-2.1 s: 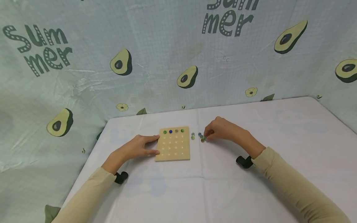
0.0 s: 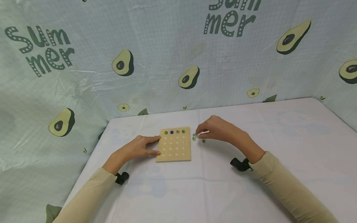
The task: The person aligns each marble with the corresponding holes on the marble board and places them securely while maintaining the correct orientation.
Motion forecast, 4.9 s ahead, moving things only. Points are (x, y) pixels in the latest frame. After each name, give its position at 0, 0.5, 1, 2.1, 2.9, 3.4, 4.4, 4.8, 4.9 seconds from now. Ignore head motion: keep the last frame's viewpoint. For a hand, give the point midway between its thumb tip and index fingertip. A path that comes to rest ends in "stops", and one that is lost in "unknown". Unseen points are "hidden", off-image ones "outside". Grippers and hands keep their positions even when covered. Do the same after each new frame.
green glass marble: (197, 136) (189, 135) (181, 134) (172, 135) (168, 135) (166, 136) stops
small white tweezers: (203, 133) (195, 130) (188, 130) (178, 130) hidden hidden hidden hidden hidden
right hand: (196, 138) (187, 136) (179, 136) (170, 136) (166, 135) (164, 136) stops

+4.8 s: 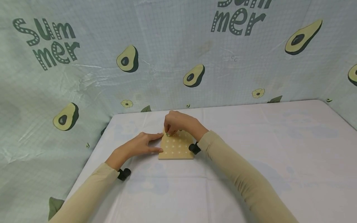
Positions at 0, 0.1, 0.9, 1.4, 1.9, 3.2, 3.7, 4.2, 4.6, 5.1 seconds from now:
blue glass marble: hidden hidden hidden (204, 133) (204, 133) (203, 132) (201, 128) (197, 128) (193, 129) (186, 131)
small white tweezers: hidden hidden hidden (195, 130) (203, 131) hidden (201, 126) (197, 127) (194, 128) hidden
right hand: (166, 135) (166, 134) (169, 135) (193, 130) (202, 133) (201, 134) (198, 129) (195, 129) (191, 131) (185, 132)

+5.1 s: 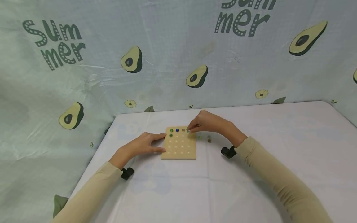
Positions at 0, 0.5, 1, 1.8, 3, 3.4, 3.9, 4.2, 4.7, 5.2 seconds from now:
blue glass marble: (189, 131) (185, 132) (181, 133) (178, 134) stops
right hand: (187, 133) (183, 133) (179, 134) (176, 135) (175, 135) (189, 132) (208, 136) (208, 137) stops

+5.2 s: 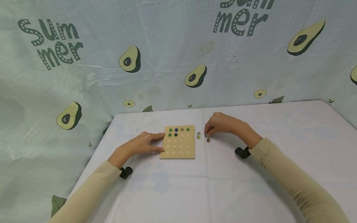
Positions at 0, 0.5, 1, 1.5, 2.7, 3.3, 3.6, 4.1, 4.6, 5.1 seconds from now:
olive glass marble: (206, 136) (201, 134) (197, 133) (194, 134) (187, 135) (185, 134) (184, 135) stops
right hand: (204, 136) (200, 135) (195, 135) (193, 136) (185, 136) (183, 135) (182, 135) stops

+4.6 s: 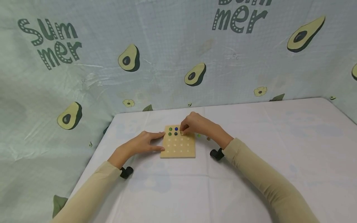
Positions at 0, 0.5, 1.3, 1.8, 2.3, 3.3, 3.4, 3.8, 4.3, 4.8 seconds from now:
brown glass marble: (209, 138) (209, 138) (209, 138) (209, 138) (208, 139) (195, 132) (191, 132) (190, 132) stops
right hand: (179, 134) (181, 134) (205, 139) (206, 141) (206, 141) (193, 134) (190, 133) unknown

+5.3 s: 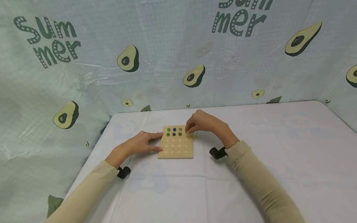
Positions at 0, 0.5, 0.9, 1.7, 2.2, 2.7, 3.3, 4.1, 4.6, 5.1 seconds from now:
right hand: (184, 133) (185, 133) (185, 133) (183, 134) (188, 133) (194, 133) (194, 135) (194, 131) (193, 132) (191, 135)

